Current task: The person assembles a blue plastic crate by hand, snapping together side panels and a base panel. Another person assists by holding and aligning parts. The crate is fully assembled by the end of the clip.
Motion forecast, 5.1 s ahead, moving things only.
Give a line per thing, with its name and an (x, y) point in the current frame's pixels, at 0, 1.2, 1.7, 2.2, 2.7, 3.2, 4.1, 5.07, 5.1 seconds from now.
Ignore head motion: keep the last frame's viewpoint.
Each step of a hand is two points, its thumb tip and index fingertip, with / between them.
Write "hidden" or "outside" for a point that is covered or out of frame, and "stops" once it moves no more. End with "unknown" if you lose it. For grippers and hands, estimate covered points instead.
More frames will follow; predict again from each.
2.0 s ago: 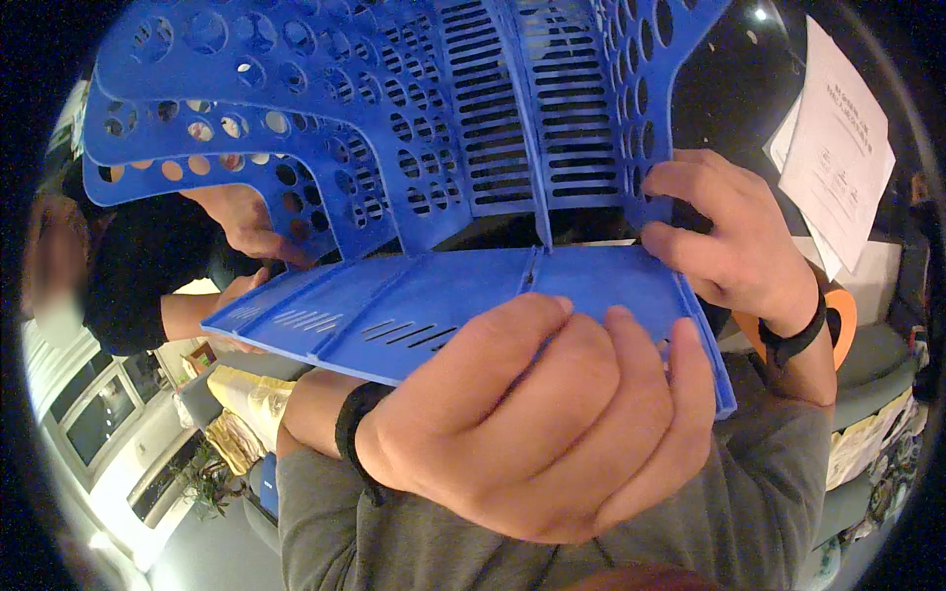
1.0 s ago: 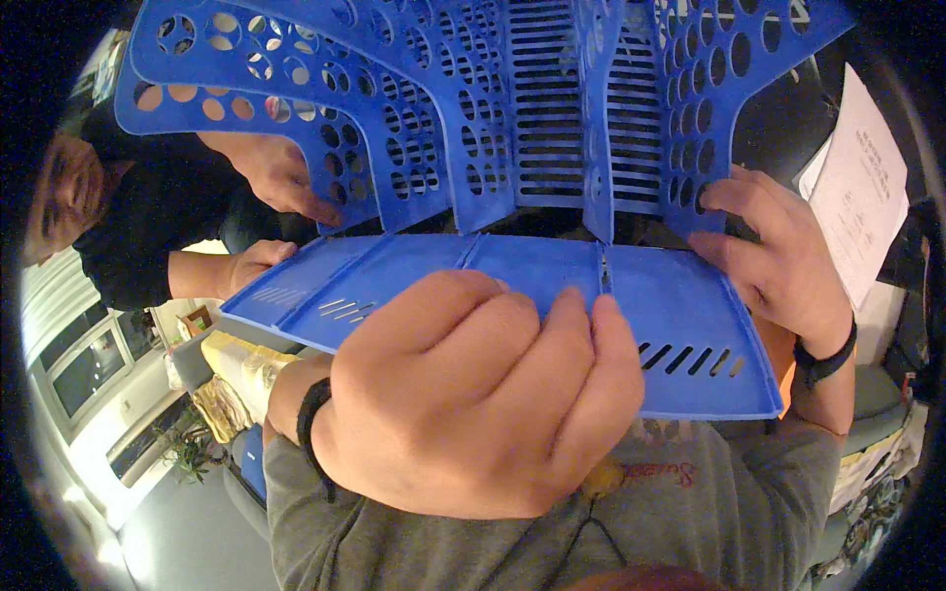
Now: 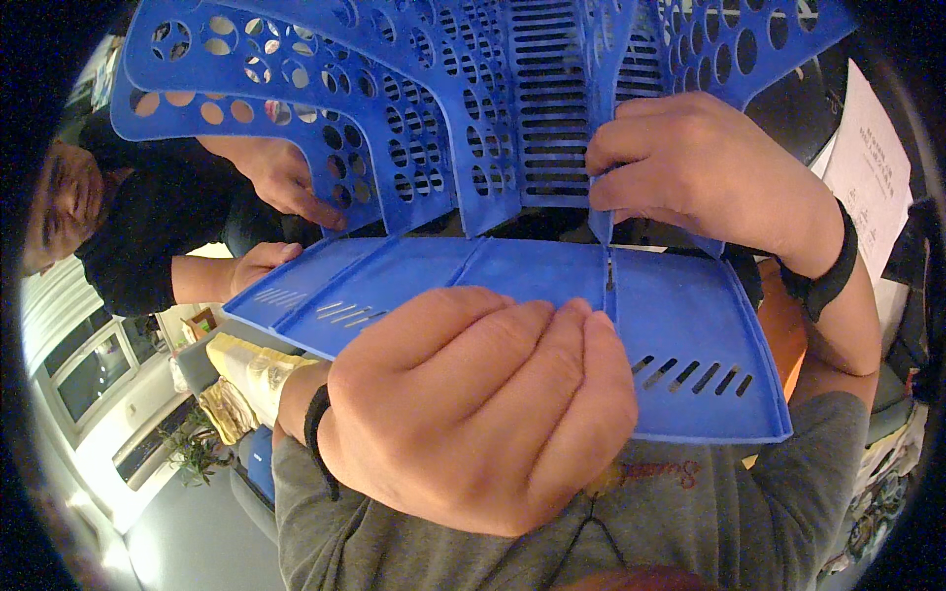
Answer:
blue plastic crate body with perforated dividers: (508, 96) (506, 95) (508, 13) (512, 4) (595, 41) (675, 49) (622, 78) (486, 245) (488, 245)
blue slotted plastic panel: (517, 322) (515, 309) (431, 263) (566, 215) (582, 257) (502, 164) (323, 390) (324, 239) (324, 242)
left hand: (584, 381)/(601, 324) (566, 373)/(603, 311) (568, 305)/(619, 238) (423, 236)/(367, 192) (510, 125)/(457, 80) (465, 37)/outside (269, 326)/(270, 292) (317, 103)/(348, 75) (310, 102)/(342, 70)

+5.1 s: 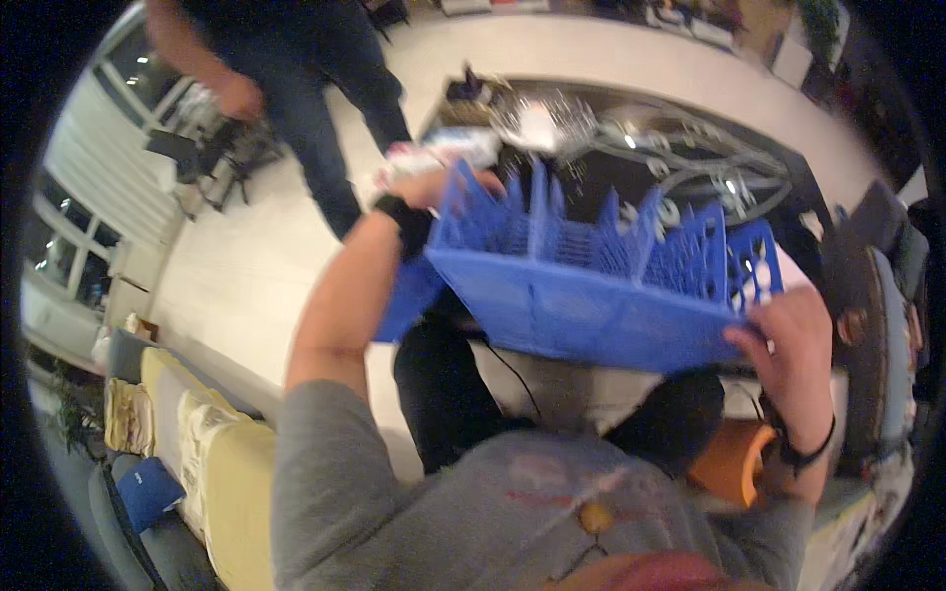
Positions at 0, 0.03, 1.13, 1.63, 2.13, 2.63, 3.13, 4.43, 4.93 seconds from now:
blue slotted plastic panel: (414, 288) (414, 290) (536, 107) (662, 134) (609, 159) (619, 162) (618, 162) (610, 168) (610, 168)
left hand: (484, 195)/(499, 194) (484, 192)/(498, 189) outside (461, 148)/(459, 121) (515, 178)/(520, 171) (504, 170)/(513, 169) (504, 175)/(509, 172) (494, 171)/(499, 169) (489, 171)/(492, 165)
right hand: (731, 331)/(755, 314) (727, 337)/(752, 322) (673, 79)/(669, 90) (745, 169)/(743, 179) (703, 181)/(698, 184) (710, 200)/(703, 193) (708, 203)/(705, 186) (704, 213)/(694, 205) (699, 217)/(692, 207)

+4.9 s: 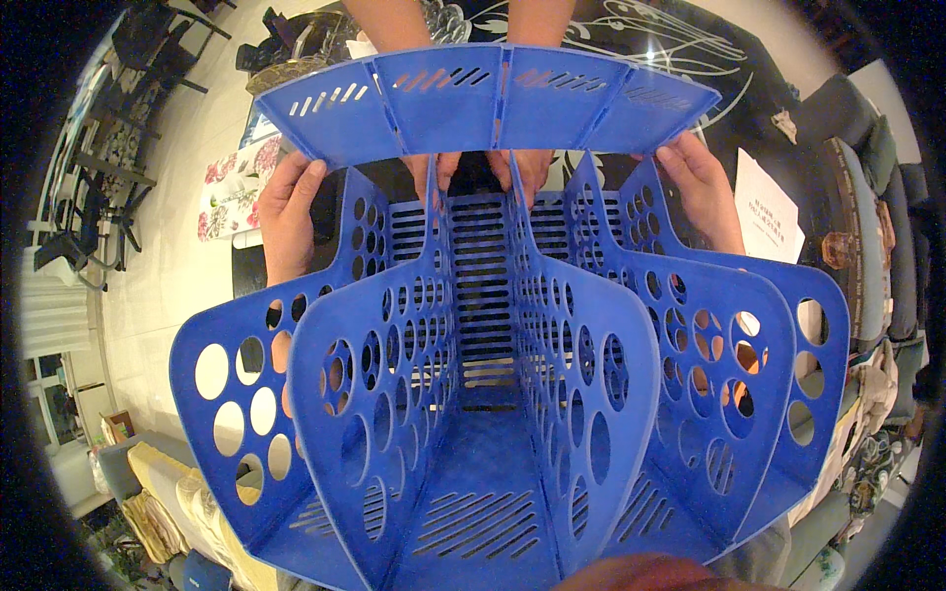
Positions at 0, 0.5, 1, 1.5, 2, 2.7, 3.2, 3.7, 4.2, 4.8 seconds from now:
blue slotted plastic panel: (503, 99) (513, 98) (541, 100) (545, 101) (543, 100) (542, 107) (532, 106) (518, 109) stops
left hand: (316, 165)/(321, 150) (324, 160)/(328, 145) (346, 157)/(355, 135) (342, 157)/(361, 141) (342, 155)/(359, 146) (349, 164)/(362, 162) (347, 165)/(359, 160) (311, 123)/(291, 66) (415, 98)/(471, 45) (435, 94)/(484, 42)
right hand: (656, 149)/(643, 131) (664, 153)/(656, 131) (678, 153)/(666, 141) (682, 153)/(672, 132) (681, 152)/(671, 130) (679, 154)/(668, 135) (678, 155)/(668, 139) (666, 153)/(657, 144) (673, 156)/(662, 142) (603, 104)/(565, 91)

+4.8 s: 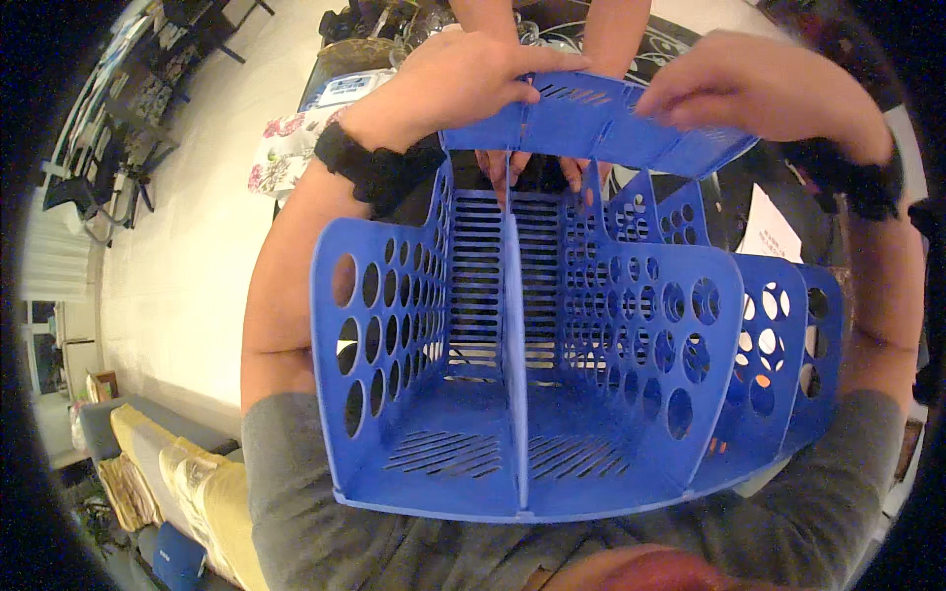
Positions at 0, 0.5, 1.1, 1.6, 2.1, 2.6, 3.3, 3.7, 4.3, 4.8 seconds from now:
blue plastic crate body with perforated dividers: (569, 343) (602, 342) (579, 358) (573, 359) (566, 357) (578, 340) (590, 352) (586, 354) (582, 353) (578, 350)
blue slotted plastic panel: (606, 121) (610, 121) (611, 114) (611, 121) (606, 127) (560, 108) (606, 106) (597, 103) (604, 112) (595, 114)
left hand: (531, 95)/(580, 61) (539, 95)/(586, 62) (526, 88)/(578, 53) (528, 95)/(582, 61) (533, 100)/(589, 68) (548, 97)/(591, 71) (527, 74)/(575, 49) (517, 83)/(565, 48) (520, 86)/(570, 52) (526, 102)/(573, 68)
right hand: (682, 130)/(651, 115) (622, 219)/(598, 204) (625, 230)/(589, 200) (615, 236)/(590, 203) (626, 205)/(594, 185) (548, 190)/(506, 183) (550, 215)/(527, 203) (546, 221)/(529, 206) (551, 224)/(521, 205) (542, 222)/(504, 199)

